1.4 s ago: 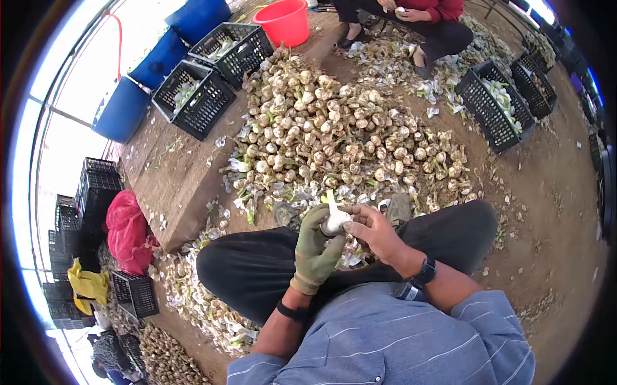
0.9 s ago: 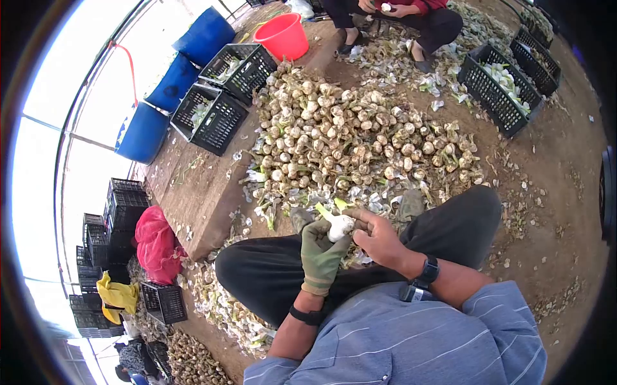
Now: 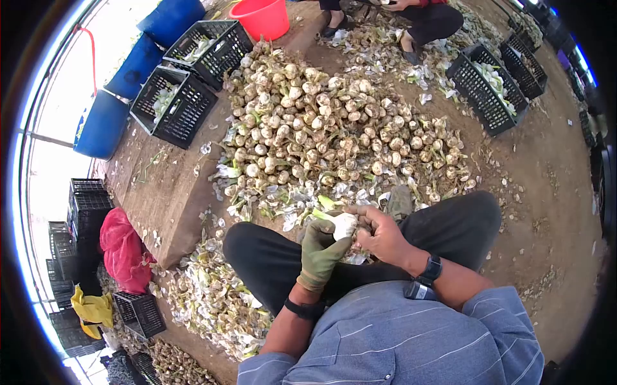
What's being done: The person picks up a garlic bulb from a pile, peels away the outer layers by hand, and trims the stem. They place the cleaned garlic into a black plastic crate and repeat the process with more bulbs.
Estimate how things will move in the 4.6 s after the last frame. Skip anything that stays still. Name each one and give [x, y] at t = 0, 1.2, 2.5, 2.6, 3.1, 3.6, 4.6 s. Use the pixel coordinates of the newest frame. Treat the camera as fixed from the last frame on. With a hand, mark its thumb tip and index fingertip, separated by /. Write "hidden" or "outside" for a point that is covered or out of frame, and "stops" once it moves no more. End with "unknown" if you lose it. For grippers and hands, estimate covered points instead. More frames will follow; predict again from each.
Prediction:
garlic bulb: [344, 225] [317, 218] [321, 226] [317, 228] [314, 230] [310, 222] [150, 36]
left hand: [348, 239]/[333, 226] [322, 231]/[308, 217] [315, 229]/[318, 214] [309, 230]/[310, 216] [300, 225]/[308, 212] [300, 215]/[315, 204] [300, 209]/[312, 211]
right hand: [356, 232]/[347, 214] [332, 220]/[322, 205] [331, 220]/[335, 214] [329, 242]/[330, 235] [355, 224]/[351, 213] [317, 230]/[319, 221] [223, 99]/[235, 102]

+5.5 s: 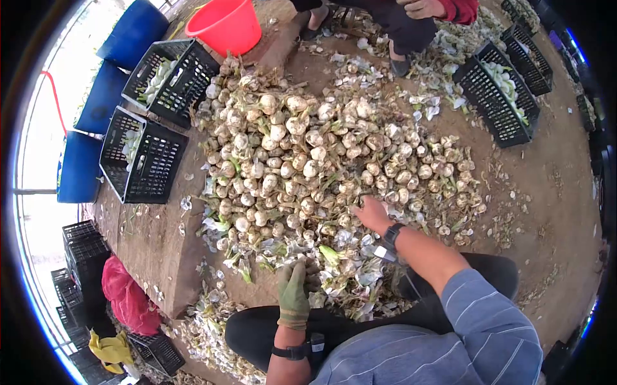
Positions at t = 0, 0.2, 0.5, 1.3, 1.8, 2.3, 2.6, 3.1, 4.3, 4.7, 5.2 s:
garlic bulb: hidden hidden [348, 229] [343, 341] [356, 346] [359, 347] [356, 355] [363, 361] [357, 342] [359, 358] [355, 360]
left hand: [299, 264]/[309, 260] [303, 265]/[309, 262] [319, 267]/[312, 253] [351, 352]/[332, 334] [360, 359]/[348, 340] [360, 352]/[360, 333] [350, 355]/[357, 339] [356, 370]/[369, 344] [354, 349]/[357, 330] [353, 367]/[359, 333] [342, 356]/[358, 335]
right hand: [354, 210]/[361, 200] [348, 217]/[363, 203] [342, 240]/[350, 219] [355, 339]/[352, 333] [364, 342]/[364, 337] [369, 353]/[370, 340] [370, 358]/[368, 349] [378, 342]/[380, 332] [374, 346]/[374, 341] [393, 339]/[386, 341] [397, 355]/[389, 353]

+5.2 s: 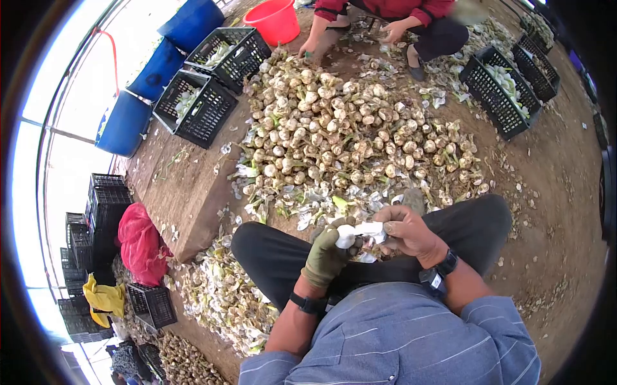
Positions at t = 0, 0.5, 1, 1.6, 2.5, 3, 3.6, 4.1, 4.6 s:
garlic bulb: [345, 236] [338, 230] [333, 225] [344, 199] hidden hidden hidden hidden hidden
garlic bulb: hidden hidden hidden hidden hidden [358, 144] [339, 202] [347, 223] [349, 227]
left hand: [333, 231]/[352, 221] [324, 220]/[344, 218] [330, 217]/[340, 215] [315, 215]/[301, 204] [337, 201]/[339, 197] [335, 204]/[336, 202] [351, 202]/[342, 191] [361, 231]/[342, 212] [360, 233]/[352, 215]
right hand: [384, 224]/[377, 225] [367, 224]/[367, 210] [350, 230]/[353, 229] [342, 192]/[342, 195] [411, 170]/[414, 174] [357, 147]/[363, 136] [341, 193]/[346, 209] [353, 219]/[358, 218] [356, 221]/[360, 217]

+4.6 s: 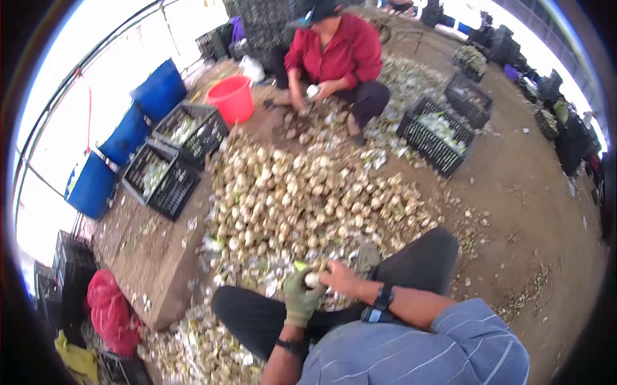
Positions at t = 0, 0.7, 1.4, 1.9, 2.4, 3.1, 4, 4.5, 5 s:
left hand: [323, 283]/[313, 269] [318, 282]/[320, 267] [313, 286]/[316, 269] [321, 285]/[324, 276] [321, 282]/[322, 273] [317, 290]/[318, 270] [310, 284]/[312, 269] [319, 286]/[313, 270] [315, 289]/[318, 275]
right hand: [317, 274]/[321, 271] [324, 277]/[322, 270] [342, 251]/[334, 245] [333, 283]/[329, 280] [333, 280]/[334, 274] [327, 282]/[329, 272] [331, 275]/[330, 275] [330, 279]/[330, 274] [333, 271]/[333, 270]

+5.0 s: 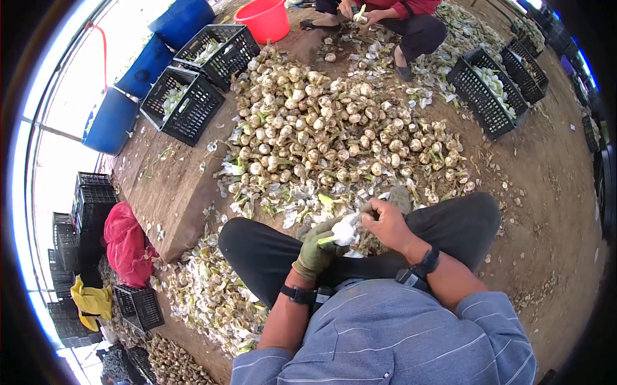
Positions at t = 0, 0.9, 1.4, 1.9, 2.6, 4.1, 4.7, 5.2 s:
garlic bulb: [343, 233] [339, 221] [342, 195] [153, 92] hidden hidden hidden hidden
left hand: [337, 235]/[343, 218] [341, 229]/[337, 206] [312, 209]/[317, 202] [294, 207]/[302, 202] [312, 191]/[319, 188] [352, 235]/[345, 214] [354, 230]/[351, 214] [342, 236]/[341, 219]
right hand: [361, 217]/[361, 215] [350, 231]/[344, 206] [340, 200]/[340, 190] [211, 127]/[214, 120] [403, 169]/[397, 162] [345, 219]/[351, 202] [353, 220]/[350, 210] [355, 223]/[357, 213]

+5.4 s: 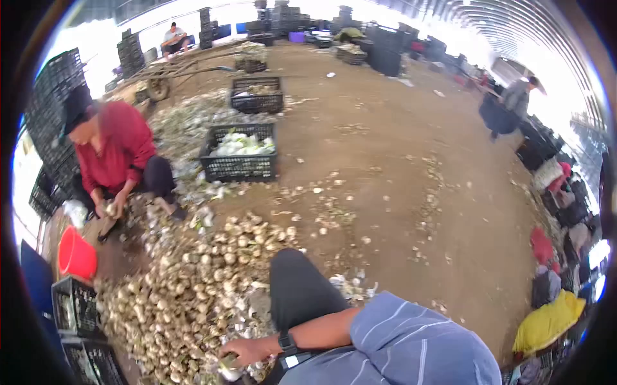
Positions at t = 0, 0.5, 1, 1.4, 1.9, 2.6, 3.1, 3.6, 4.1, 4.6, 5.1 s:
garlic bulb: [230, 369] [228, 381] [228, 376] [234, 371] [231, 376] [237, 373] [237, 376] [241, 374] [247, 374] [236, 374] [234, 375]
left hand: [239, 371]/[226, 362] [223, 383]/[226, 368] [227, 375]/[226, 365] [232, 372]/[234, 362] [235, 377]/[230, 364] [239, 374]/[232, 363] [246, 376]/[237, 367] [250, 373]/[240, 363] [255, 374]/[243, 364] [243, 374]/[227, 366] [241, 374]/[232, 365]
right hand: [232, 365]/[221, 356] [228, 360]/[224, 360] [231, 372]/[221, 366] [231, 367]/[227, 363] [229, 369]/[223, 365] [224, 356]/[226, 354] [240, 368]/[232, 368] [239, 369]/[234, 365] [243, 368]/[240, 363] [227, 351]/[225, 347] [236, 370]/[232, 367]

